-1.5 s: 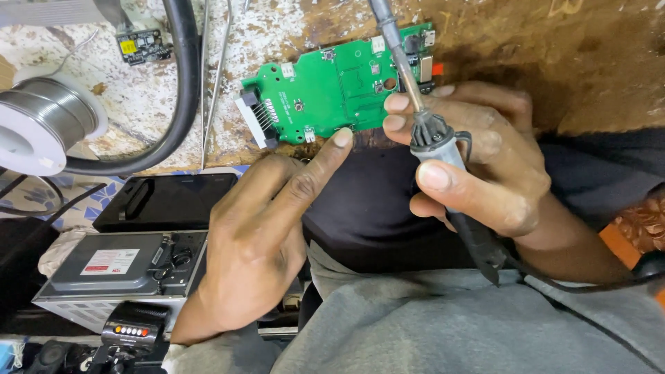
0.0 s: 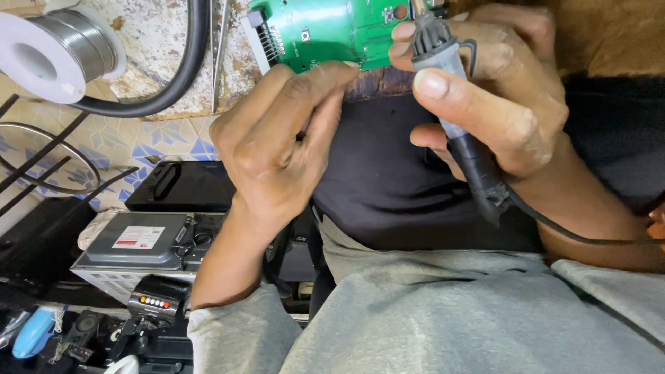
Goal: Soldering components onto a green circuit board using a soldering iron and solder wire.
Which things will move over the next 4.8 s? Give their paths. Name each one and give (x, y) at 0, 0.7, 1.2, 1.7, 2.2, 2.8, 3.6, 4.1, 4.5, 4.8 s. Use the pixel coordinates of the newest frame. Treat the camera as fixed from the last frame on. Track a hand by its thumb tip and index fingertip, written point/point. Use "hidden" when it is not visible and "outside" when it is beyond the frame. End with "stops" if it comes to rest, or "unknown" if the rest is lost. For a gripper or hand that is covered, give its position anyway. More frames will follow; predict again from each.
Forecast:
soldering iron with grey and black handle: (436, 57) (548, 170) (497, 166) (494, 155) (493, 152) (506, 150) (501, 149) (495, 151) (504, 165) (488, 170)
right hand: (419, 141)/(429, 83) (561, 210)/(537, 173) (512, 210)/(498, 182) (515, 198)/(496, 171) (509, 189)/(490, 171) (536, 184)/(527, 163) (545, 192)/(527, 159) (519, 185)/(507, 162) (520, 196)/(508, 179) (504, 214)/(502, 186)

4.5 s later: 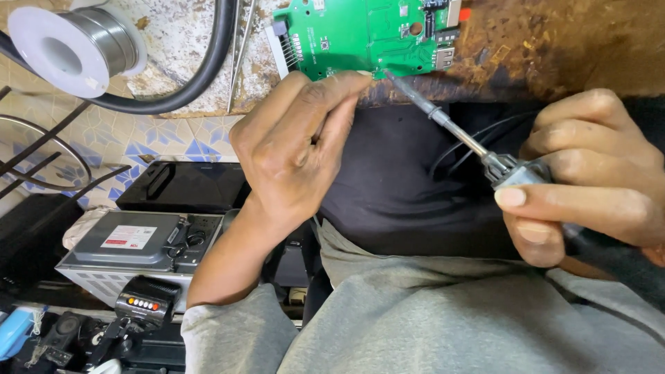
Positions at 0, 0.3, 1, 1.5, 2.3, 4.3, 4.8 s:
soldering iron with grey and black handle: (509, 173) (494, 179) (486, 178) (486, 176) (553, 101) hidden outside
left hand: (359, 80)/(362, 77) (355, 82)/(361, 77) (357, 83)/(362, 76) (357, 84)/(362, 76) (357, 87)/(362, 80) (342, 112)/(333, 112) (357, 94)/(357, 94)
right hand: (524, 204)/(512, 187) (509, 220)/(507, 193) (495, 220)/(491, 190) (494, 222)/(493, 189) (621, 186)/(524, 138) unknown

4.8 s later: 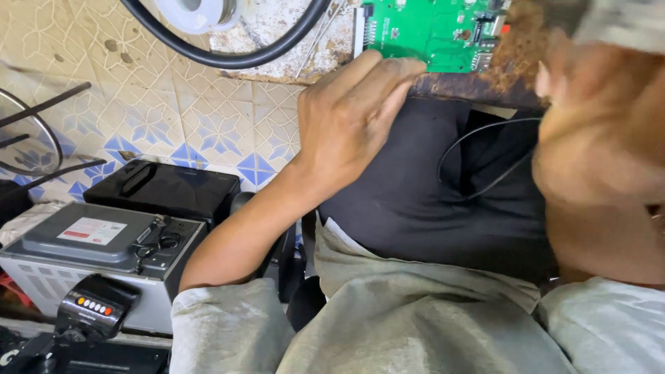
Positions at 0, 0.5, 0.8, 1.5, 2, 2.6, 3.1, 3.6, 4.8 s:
soldering iron with grey and black handle: (613, 21) (586, 127) (570, 119) (553, 112) (552, 116) stops
right hand: (581, 115)/(617, 93) (655, 155)/(620, 126) (632, 139)/(607, 111) (607, 133)/(595, 101) (602, 138)/(598, 105) (596, 146)/(585, 109) (594, 149)/(579, 113) (601, 143)/(593, 110) (600, 143)/(593, 109)

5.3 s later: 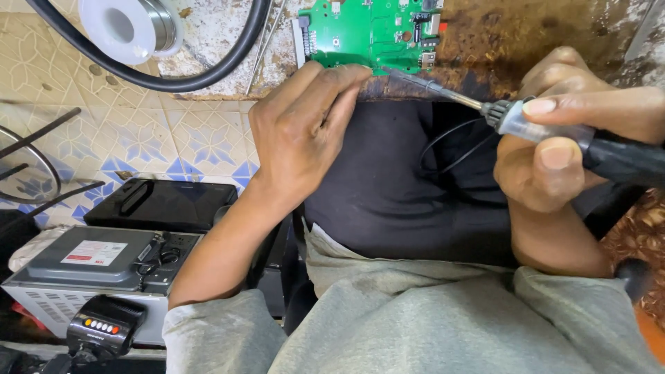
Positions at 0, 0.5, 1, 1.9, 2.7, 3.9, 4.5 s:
soldering iron with grey and black handle: (505, 116) (509, 112) (512, 118) (513, 129) (491, 131) (484, 138) (511, 137)
left hand: (360, 79)/(367, 72) (362, 78)/(366, 74) (358, 98)/(354, 87) (333, 84)/(364, 69) (331, 90)/(361, 71) stops
right hand: (563, 143)/(534, 107) (568, 139)/(543, 106) (569, 151)/(541, 126) (572, 159)/(540, 131) (539, 168)/(510, 137) (510, 171)/(498, 151) (554, 156)/(538, 156)

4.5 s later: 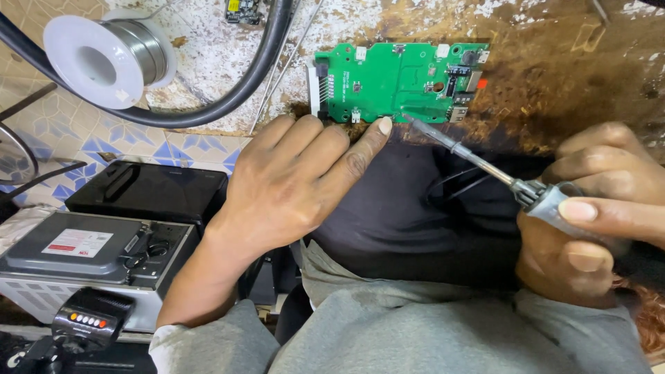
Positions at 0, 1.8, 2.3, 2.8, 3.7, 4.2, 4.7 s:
soldering iron with grey and black handle: (540, 199) (641, 150) (555, 106) (569, 124) (546, 142) (543, 141) (551, 131)
left hand: (351, 137)/(386, 120) (347, 143)/(386, 120) (357, 144)/(386, 123) (361, 148)/(386, 125) (354, 145)/(381, 125) stops
right hand: (591, 239)/(566, 220) outside/(613, 170) (647, 111)/(596, 104) outside/(626, 101) (622, 166)/(606, 128) (618, 161)/(599, 123) (636, 142)/(608, 111)

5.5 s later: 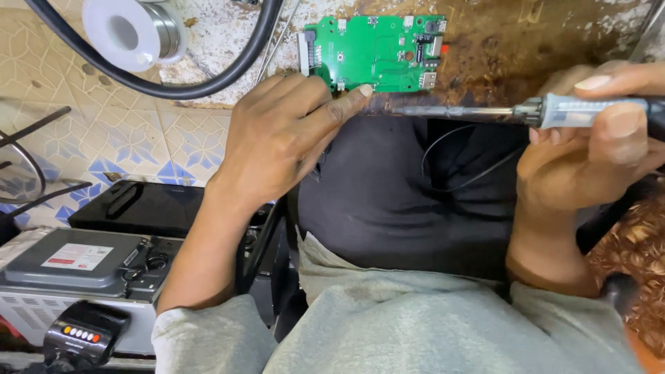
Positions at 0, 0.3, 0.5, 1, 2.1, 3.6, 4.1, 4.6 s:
soldering iron with grey and black handle: (541, 111) (551, 145) outside hidden (542, 283) (441, 225) (475, 186) (510, 171)
white spool of solder wire: (133, 32) (133, 32) (133, 32) (133, 32) outside (323, 194) (352, 203) (349, 212)
left hand: (346, 111)/(367, 91) (330, 113)/(336, 100) (320, 105)/(324, 91) (330, 91)/(336, 75) (165, 12)/outside (385, 220)/(306, 139) (404, 242)/(362, 142) (372, 256)/(385, 192)
right hand: (617, 109)/(587, 97) (636, 172)/(614, 131) outside unknown

